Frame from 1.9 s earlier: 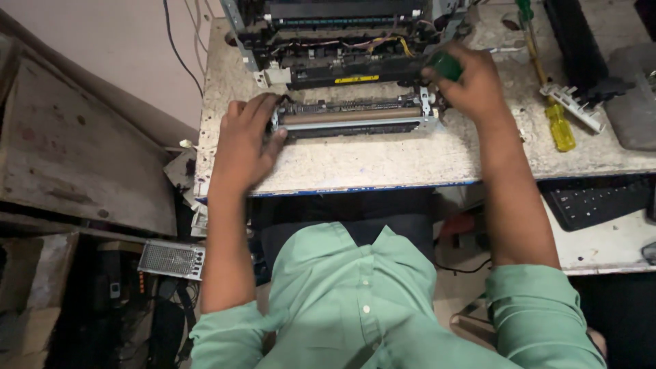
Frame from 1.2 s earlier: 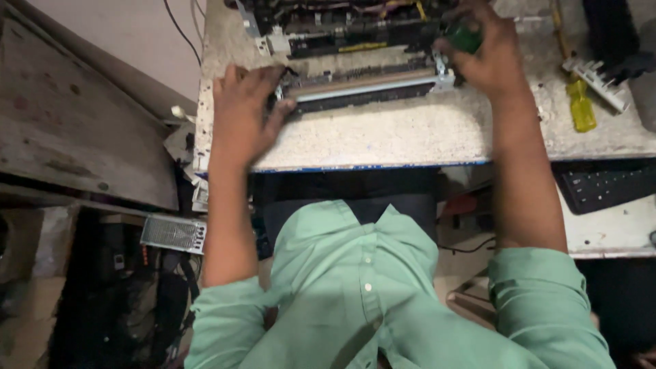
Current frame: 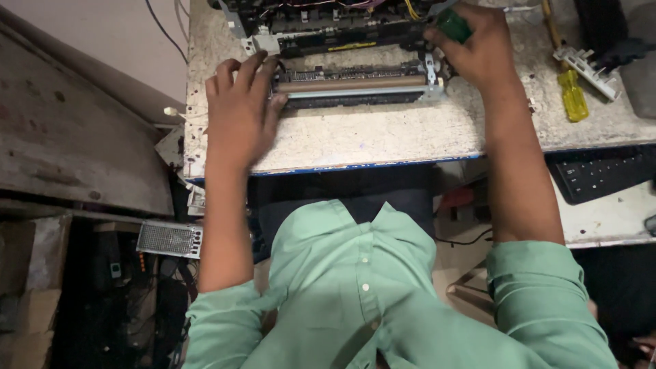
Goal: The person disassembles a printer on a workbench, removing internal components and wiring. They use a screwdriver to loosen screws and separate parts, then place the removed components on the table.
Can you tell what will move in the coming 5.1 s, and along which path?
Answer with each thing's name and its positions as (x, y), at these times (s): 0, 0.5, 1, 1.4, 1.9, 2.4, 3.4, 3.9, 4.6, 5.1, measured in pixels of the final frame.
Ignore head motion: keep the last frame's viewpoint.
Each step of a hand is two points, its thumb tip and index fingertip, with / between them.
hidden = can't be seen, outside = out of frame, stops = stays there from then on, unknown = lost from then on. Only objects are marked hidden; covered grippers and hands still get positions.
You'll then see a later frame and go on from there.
fuser assembly with brown roller: (357, 84) (354, 97) (359, 97) (350, 97) (353, 96) (351, 95) (351, 121) stops
black cover with yellow label: (351, 41) (354, 40) (356, 41) (356, 41) (356, 40) (356, 40) (350, 51) (347, 64) (347, 71) (347, 71)
green-handled screwdriver: (454, 27) (456, 26) (468, 23) (468, 12) (465, 47) (489, 38) stops
left hand: (287, 101)/(274, 60) (306, 121)/(313, 107) (297, 113)/(288, 98) (250, 85)/(246, 62) (269, 103)/(262, 67) (271, 108)/(264, 67) (267, 126)/(275, 95) (267, 80)/(287, 104) (270, 83)/(284, 94) (270, 76)/(275, 86)
right hand: (432, 36)/(452, 36) (432, 37)/(450, 22) (443, 30)/(466, 9) (454, 24)/(473, 4) (450, 55)/(458, 32) (436, 87)/(438, 63) (432, 110)/(427, 85) (423, 71)/(417, 85) (434, 81)/(427, 74) (426, 81)/(421, 76)

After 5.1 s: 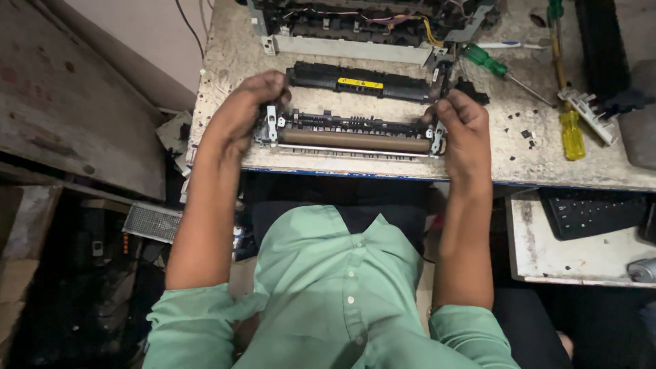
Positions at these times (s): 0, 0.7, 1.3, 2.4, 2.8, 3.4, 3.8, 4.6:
fuser assembly with brown roller: (354, 135) (354, 139) (355, 138) (367, 138) (369, 145) (364, 141) (357, 135) (357, 122)
left hand: (285, 78)/(287, 88) (278, 82)/(288, 82) (273, 86)/(287, 90) (279, 113)/(273, 89) (297, 164)/(281, 125) (292, 165)/(284, 125) (282, 168)/(281, 127) (287, 171)/(286, 125)
right hand: (435, 104)/(430, 98) (438, 103)/(432, 97) (432, 100)/(427, 98) (277, 98)/(281, 97) (275, 117)/(268, 84) (297, 153)/(276, 132) (295, 173)/(286, 174) (301, 172)/(298, 155)

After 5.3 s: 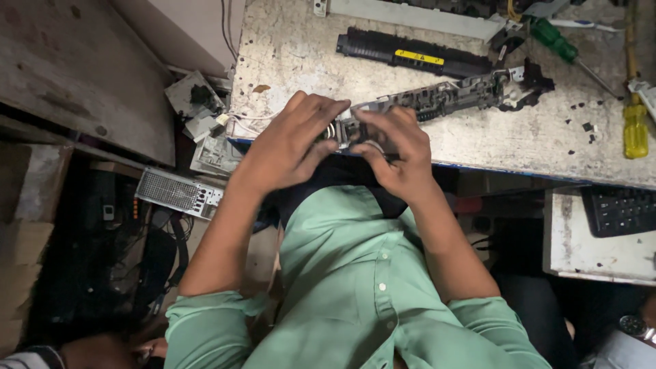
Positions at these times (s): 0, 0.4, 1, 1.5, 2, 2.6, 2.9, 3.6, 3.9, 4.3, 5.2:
fuser assembly with brown roller: (430, 103) (427, 95) (434, 82) (446, 81) (443, 83) (435, 77) (442, 94) (432, 94) (430, 93) (427, 89) (436, 90)
left hand: (335, 146)/(349, 101) (336, 143)/(325, 124) (345, 152)/(333, 116) (333, 131)/(335, 122) (337, 140)/(335, 125) (339, 145)/(334, 112) (350, 151)/(325, 106) (317, 107)/(302, 81) (314, 94)/(291, 61) (322, 92)/(294, 49) (327, 109)/(316, 48)
right hand: (354, 148)/(361, 114) (352, 112)/(370, 76) (343, 71)/(357, 37) (361, 108)/(364, 76) (363, 124)/(366, 96) (367, 125)/(360, 111) (357, 122)/(352, 107) (327, 95)/(336, 75) (325, 76)/(338, 60) (335, 67)/(339, 51) (337, 62)/(337, 49)

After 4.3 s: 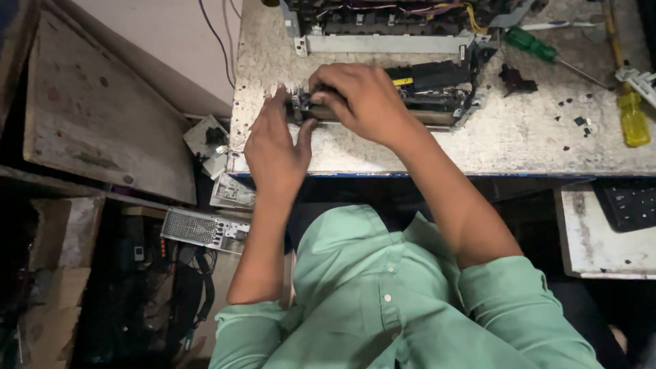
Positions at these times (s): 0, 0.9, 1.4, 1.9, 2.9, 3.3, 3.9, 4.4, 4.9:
fuser assembly with brown roller: (405, 107) (414, 106) (416, 108) (411, 108) (380, 109) stops
left hand: (311, 122)/(280, 88) (316, 136)/(298, 85) (314, 137)/(299, 86) (315, 136)/(298, 84) (312, 133)/(292, 87) (317, 130)/(292, 95) (315, 125)/(296, 102) (313, 124)/(293, 99) (311, 122)/(294, 101)
right hand: (317, 99)/(318, 85) (320, 94)/(319, 82) (325, 99)/(320, 88) (318, 97)/(315, 86) (308, 90)/(300, 80) (307, 93)/(298, 78) (308, 94)/(301, 83) (322, 85)/(308, 80) (310, 88)/(307, 77)

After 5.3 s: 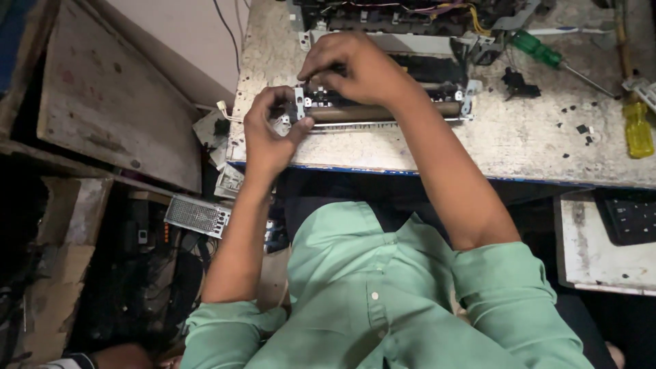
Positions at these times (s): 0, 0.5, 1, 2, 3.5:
fuser assembly with brown roller: (381, 111) (380, 113) (379, 110) (400, 107) (390, 98)
left hand: (310, 119)/(294, 95) (310, 121)/(293, 102) (311, 121)/(294, 101) (316, 118)/(283, 91) (315, 135)/(311, 110)
right hand: (318, 85)/(303, 76) (313, 95)/(301, 79) (307, 74)/(315, 74) (310, 109)/(312, 88) (333, 155)/(335, 147)

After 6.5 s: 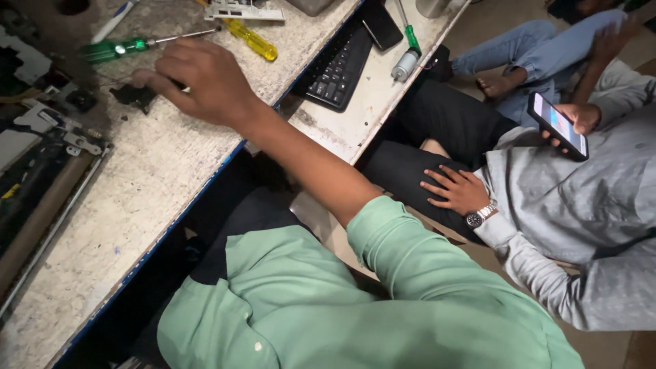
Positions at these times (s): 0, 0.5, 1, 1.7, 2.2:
right hand: (140, 83)/(163, 81) (143, 78)/(168, 82) (149, 83)/(160, 59) (200, 32)/(190, 4) (212, 82)/(199, 80)

